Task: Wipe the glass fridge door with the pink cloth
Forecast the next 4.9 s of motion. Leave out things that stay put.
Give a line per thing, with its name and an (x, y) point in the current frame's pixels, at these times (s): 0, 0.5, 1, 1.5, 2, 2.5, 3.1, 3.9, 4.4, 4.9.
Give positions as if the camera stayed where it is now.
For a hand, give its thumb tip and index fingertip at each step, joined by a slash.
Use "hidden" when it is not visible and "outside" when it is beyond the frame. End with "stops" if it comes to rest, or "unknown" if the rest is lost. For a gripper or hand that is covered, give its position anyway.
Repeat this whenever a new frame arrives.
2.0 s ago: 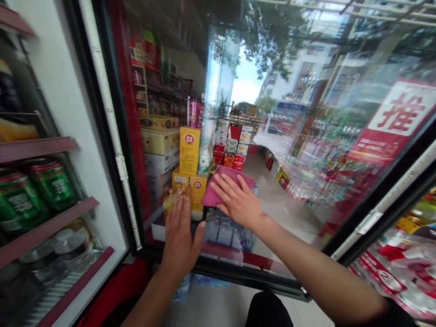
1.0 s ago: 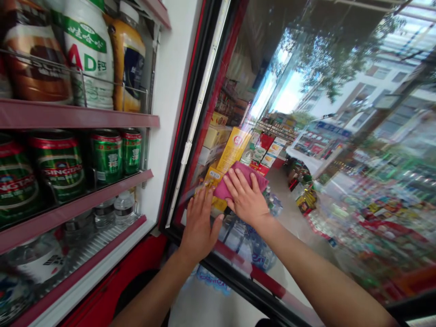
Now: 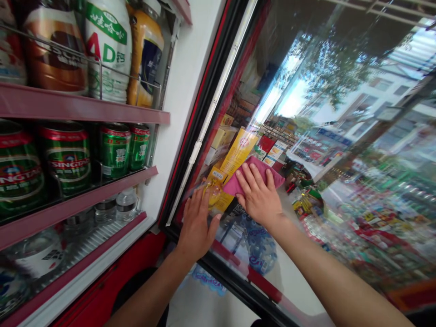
pink cloth: (254, 178) (230, 141) (215, 146) (202, 175) (197, 192) (203, 175) (201, 199) (317, 217) (219, 177) (290, 194)
left hand: (217, 215)/(210, 191) (213, 216)/(206, 193) (203, 216)/(194, 194) (194, 221)/(184, 199) (191, 224)/(183, 201) (194, 226)/(185, 204) (197, 228)/(189, 205) (226, 239)/(221, 214) (225, 211)/(222, 184) (306, 233)/(313, 199)
right hand: (236, 194)/(236, 171) (221, 156)/(219, 138) (207, 162)/(203, 142) (193, 189)/(192, 171) (193, 202)/(188, 189) (200, 188)/(194, 171) (198, 212)/(190, 197) (287, 218)/(309, 205) (213, 189)/(207, 171) (292, 217)/(298, 197)

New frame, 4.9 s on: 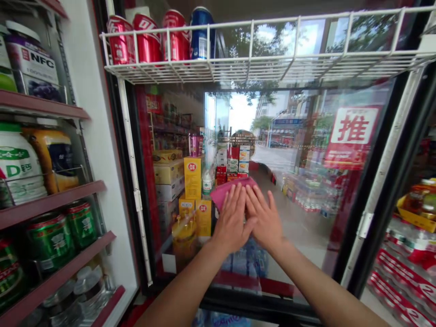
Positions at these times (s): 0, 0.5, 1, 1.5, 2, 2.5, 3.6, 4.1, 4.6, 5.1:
pink cloth: (233, 193) (205, 184) (157, 179) (229, 185) (179, 157) (258, 198) (250, 189) (289, 200) (312, 133) (318, 176)
left hand: (255, 218)/(245, 190) (214, 198)/(215, 180) (170, 187)/(153, 170) (242, 201)/(242, 178) (196, 161)/(167, 145) (261, 219)/(273, 196) (259, 211)/(265, 186) (285, 227)/(312, 208) (320, 170)/(334, 131) (327, 208)/(347, 177)
right hand: (245, 211)/(242, 192) (219, 205)/(215, 186) (190, 209)/(189, 186) (239, 239)/(237, 225) (264, 246)/(265, 233) (238, 254)/(234, 250) (255, 254)/(250, 250) (257, 246)/(253, 247) (250, 250)/(246, 251) (239, 261)/(242, 262)

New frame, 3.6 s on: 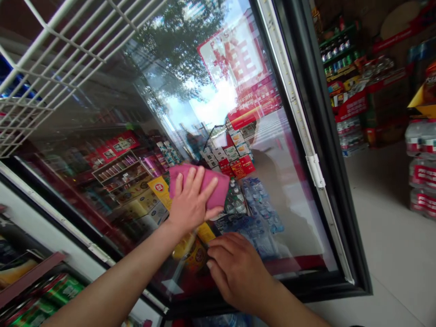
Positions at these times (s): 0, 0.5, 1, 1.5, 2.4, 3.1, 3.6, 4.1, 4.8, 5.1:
pink cloth: (199, 189) (247, 179) (211, 98) (259, 138) (246, 190) (213, 184) (138, 205) (91, 201) (145, 167) (146, 171)
left hand: (221, 206)/(214, 178) (257, 208)/(270, 177) (250, 132)/(235, 80) (288, 167)/(285, 123) (251, 211)/(247, 184) (213, 205)/(204, 183) (140, 221)/(127, 206) (95, 218)/(81, 203) (151, 186)/(130, 166) (151, 189)/(130, 170)
right hand: (212, 262)/(206, 259) (218, 250)/(216, 252) (214, 256)/(214, 258) (208, 272)/(214, 270) (261, 205)/(256, 197) (219, 202)/(207, 185) (150, 221)/(130, 208) (101, 218)/(79, 204) (159, 190)/(133, 168) (160, 199)/(138, 173)

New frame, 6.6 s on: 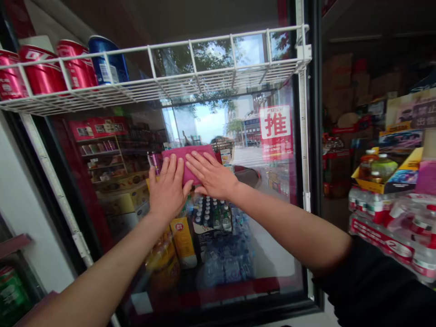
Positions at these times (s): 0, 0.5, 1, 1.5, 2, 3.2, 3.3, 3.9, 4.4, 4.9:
pink cloth: (189, 164) (238, 154) (270, 152) (271, 148) (231, 145) (135, 163) (127, 165) (108, 187) (122, 212) (170, 203)
left hand: (191, 179)/(182, 159) (237, 168)/(232, 147) (266, 165)/(265, 143) (265, 162)/(266, 139) (227, 161)/(223, 138) (135, 180)/(121, 159) (128, 182)/(113, 161) (102, 206)/(90, 187) (120, 230)/(110, 212) (167, 221)/(161, 202)
right hand: (193, 191)/(185, 162) (234, 180)/(234, 150) (259, 177)/(266, 147) (261, 177)/(269, 145) (226, 176)/(227, 142) (143, 194)/(125, 160) (135, 196)/(117, 162) (114, 218)/(92, 189) (130, 237)/(111, 213) (176, 228)/(163, 205)

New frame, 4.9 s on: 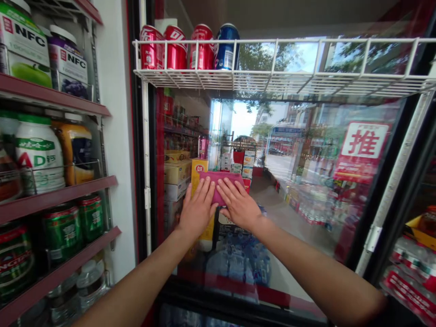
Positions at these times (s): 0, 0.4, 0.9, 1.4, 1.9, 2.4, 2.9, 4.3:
pink cloth: (221, 187) (231, 191) (202, 196) (248, 206) (304, 213) (308, 206) (245, 188) (309, 164)
left hand: (216, 203)/(214, 184) (222, 205)/(222, 185) (200, 213)/(196, 192) (247, 224)/(249, 201) (290, 240)/(293, 216) (284, 243)/(283, 218) (245, 229)/(238, 204) (272, 237)/(268, 209)
right hand: (219, 211)/(216, 187) (225, 214)/(225, 189) (202, 216)/(198, 193) (247, 226)/(246, 204) (295, 232)/(301, 209) (291, 210)/(305, 195) (232, 205)/(237, 183) (289, 173)/(304, 152)

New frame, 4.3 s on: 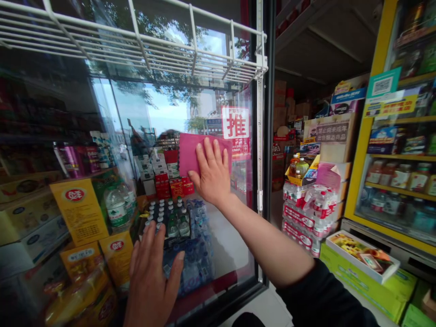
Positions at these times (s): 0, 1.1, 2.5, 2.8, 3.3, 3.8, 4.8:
pink cloth: (205, 156) (222, 155) (175, 180) (156, 168) (95, 191) (142, 188) (33, 210)
left hand: (179, 253)/(165, 225) (145, 259)/(122, 232) (98, 282)/(64, 256) (94, 281)/(61, 257) (64, 274)/(24, 250) (46, 264)/outside (6, 274)/outside
right hand: (189, 171)/(197, 146) (208, 169)/(218, 145) (162, 202)/(161, 173) (139, 192)/(140, 160) (81, 222)/(65, 185) (135, 215)/(122, 184) (20, 248)/outside

